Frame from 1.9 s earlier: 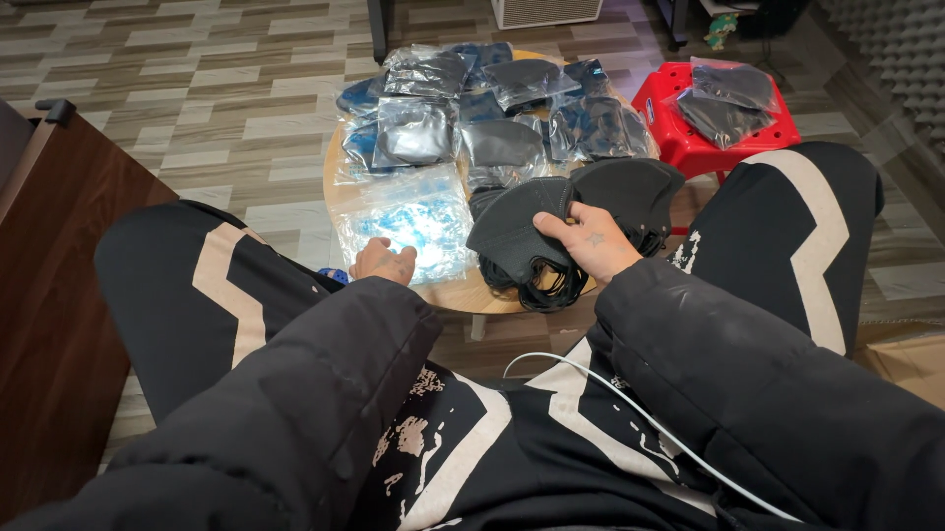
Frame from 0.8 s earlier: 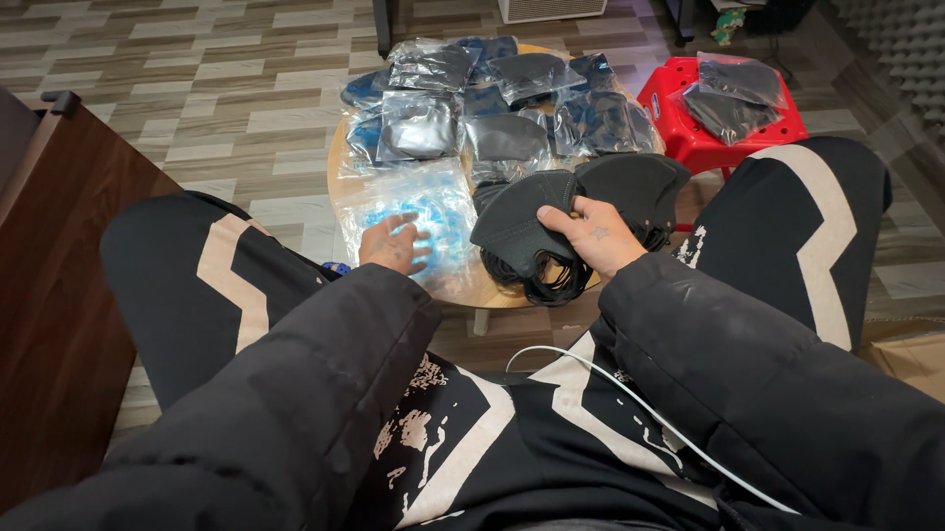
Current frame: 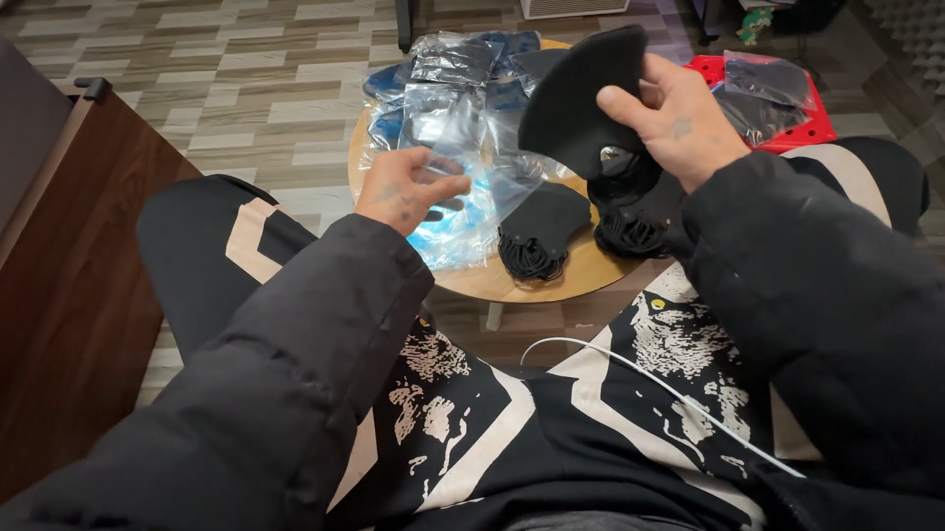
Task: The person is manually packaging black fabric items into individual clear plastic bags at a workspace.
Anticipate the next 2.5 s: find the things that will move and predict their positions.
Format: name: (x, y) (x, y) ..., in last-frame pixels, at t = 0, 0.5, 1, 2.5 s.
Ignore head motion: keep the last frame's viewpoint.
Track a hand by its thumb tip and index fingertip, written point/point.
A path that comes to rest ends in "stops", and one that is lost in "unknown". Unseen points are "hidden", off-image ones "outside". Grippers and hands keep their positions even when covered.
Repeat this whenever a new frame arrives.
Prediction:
small stack of black face masks: (586, 103) (576, 120) (537, 188) (502, 174)
clear plastic bag: (472, 180) (496, 168) (525, 203) (502, 163)
left hand: (470, 181)/(459, 177) (493, 182)/(483, 174) (528, 201)/(521, 186) (480, 151)/(468, 149)
right hand: (603, 95)/(595, 64) (593, 111)/(573, 87) (551, 187)/(536, 170) (577, 158)/(569, 168)

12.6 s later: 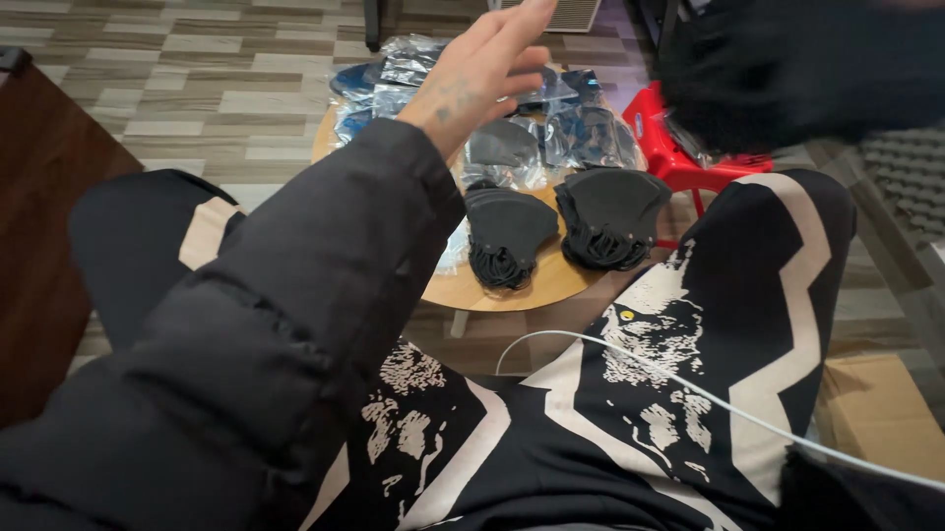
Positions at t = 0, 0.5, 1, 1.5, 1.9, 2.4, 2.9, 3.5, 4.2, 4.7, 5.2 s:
thick stack of black face masks: (768, 74) (594, 152) (592, 127) (609, 105) (574, 151) (549, 185) (552, 179) (567, 192) stops
thin bunch of black face masks: hidden hidden hidden hidden hidden hidden hidden hidden (556, 171) (562, 188) (471, 219)
left hand: (537, 23)/(536, 13) (614, 89)/(621, 102) (548, 80)/(600, 103) (551, 64)/(610, 88) (581, 122)/(555, 152) (547, 177)/(490, 186) (539, 176)/(480, 182) (487, 197)/(464, 182) (490, 229)/(485, 217) (517, 176)/(508, 179) (450, 202)/(431, 216)
right hand: (863, 51)/(830, 33) (600, 125)/(589, 94) (701, 12)/(624, 33) outside/(638, 37) (629, 77)/(586, 132) (558, 174)/(571, 172) (560, 172)/(582, 152) (587, 184)/(614, 150) (593, 176)/(609, 169) (610, 174)/(608, 164) (585, 197)/(582, 196)

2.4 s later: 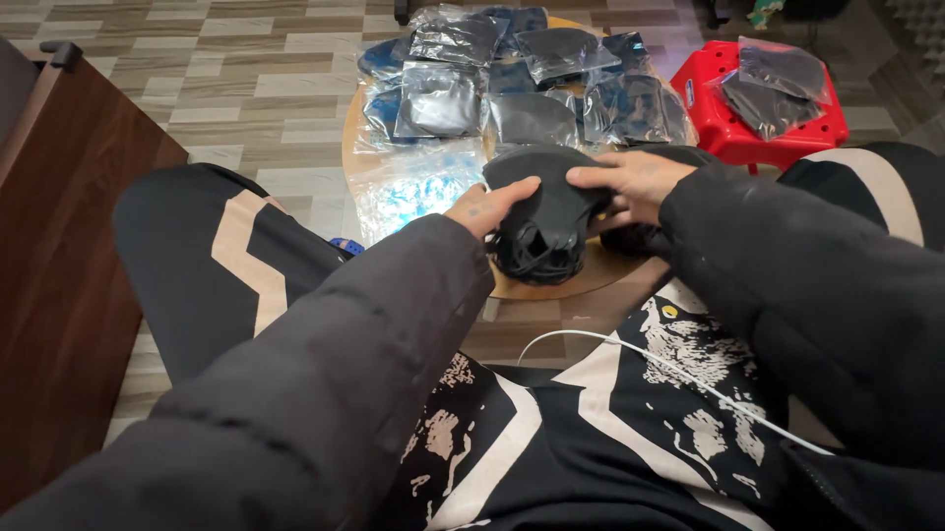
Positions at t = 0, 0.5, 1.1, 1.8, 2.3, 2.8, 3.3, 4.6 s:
thick stack of black face masks: (542, 204) (553, 174) (590, 199) stops
thin bunch of black face masks: hidden hidden hidden (559, 169) (566, 187) (470, 224) (484, 236) (505, 231)
left hand: (547, 181)/(490, 188) (541, 175)/(480, 181) (485, 201)/(462, 183) (489, 236)/(485, 221) (511, 187)/(505, 185) (446, 208)/(429, 222) (456, 219)/(438, 232) (491, 197)/(479, 206)
right hand: (559, 176)/(574, 171) (563, 170)/(587, 147) (592, 183)/(620, 146) (599, 173)/(616, 165) (616, 172)/(614, 160) (589, 199)/(586, 197) (583, 215)/(585, 205) (561, 213)/(556, 206)

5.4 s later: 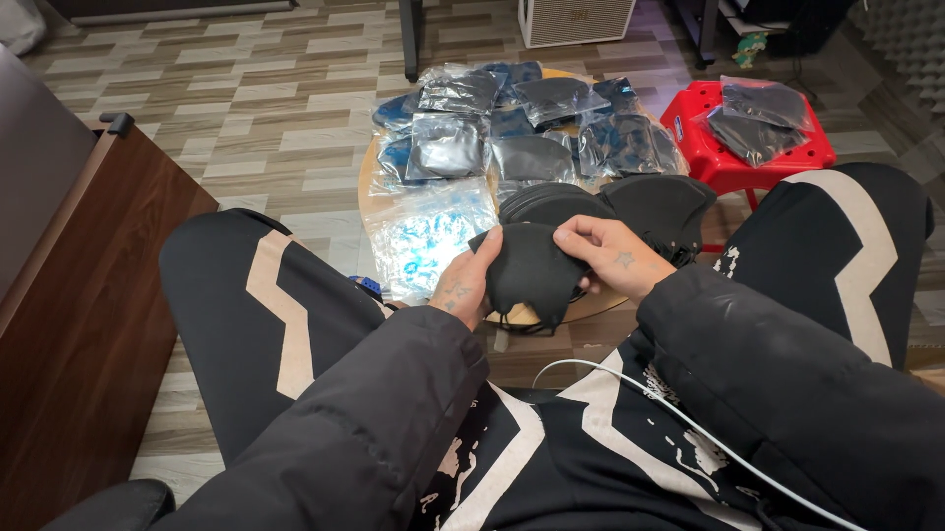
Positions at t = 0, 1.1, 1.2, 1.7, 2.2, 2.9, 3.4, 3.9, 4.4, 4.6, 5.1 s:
thin bunch of black face masks: (526, 267) (485, 262) (488, 261) (492, 264) (493, 265) (509, 264) (516, 263) (524, 269) (534, 261) (534, 262) (500, 258)
left hand: (509, 217)/(507, 235) (464, 242)/(458, 256) (466, 242)/(461, 256) (471, 246)/(461, 258) (471, 247)/(460, 259) (478, 231)/(474, 241) (494, 223)/(486, 242) (518, 220)/(497, 242) (482, 215)/(497, 204) (482, 216)/(499, 206) (477, 239)/(472, 252)
right hand: (557, 237)/(550, 250) (578, 223)/(574, 227) (581, 231)/(579, 229) (580, 246)/(585, 231) (606, 212)/(613, 201) (558, 249)/(546, 243) (556, 244)/(549, 247) (557, 233)/(552, 259) (563, 227)/(555, 249) (561, 226)/(552, 249) (575, 222)/(576, 220)

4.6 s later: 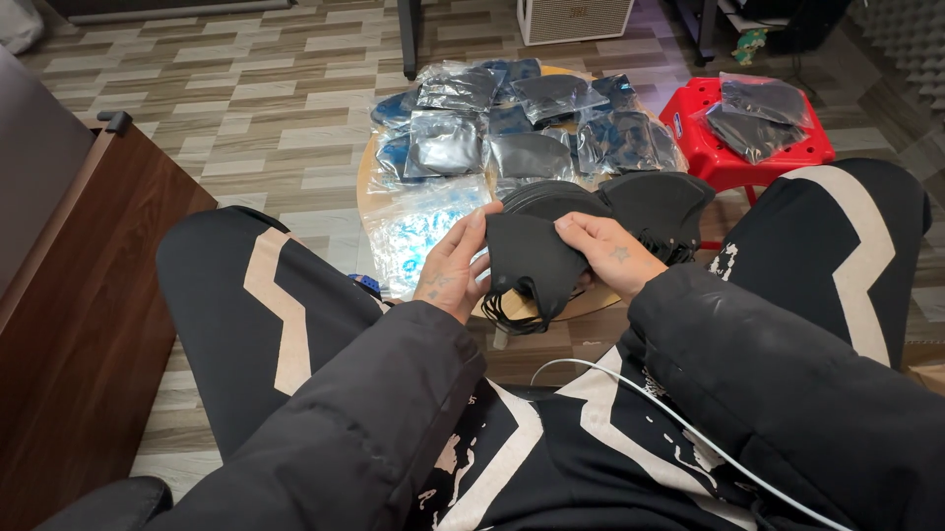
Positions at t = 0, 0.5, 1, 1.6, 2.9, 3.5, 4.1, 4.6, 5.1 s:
thin bunch of black face masks: (532, 260) (498, 255) (499, 257) (497, 256) (515, 259) (528, 258) (507, 247) (500, 255) (499, 256)
left hand: (479, 214)/(497, 204) (475, 236)/(470, 250) (474, 240)/(465, 248) (475, 240)/(467, 245) (483, 218)/(486, 238) (474, 210)/(492, 200) (480, 225)/(474, 241) (489, 231)/(478, 239) (490, 233)/(478, 243)
right hand: (559, 223)/(550, 247) (573, 219)/(574, 217) (583, 239)/(600, 200) (614, 187)/(609, 182) (557, 233)/(551, 242) (555, 224)/(548, 244) (564, 212)/(564, 221) (583, 241)/(599, 202) (603, 205)/(610, 197)

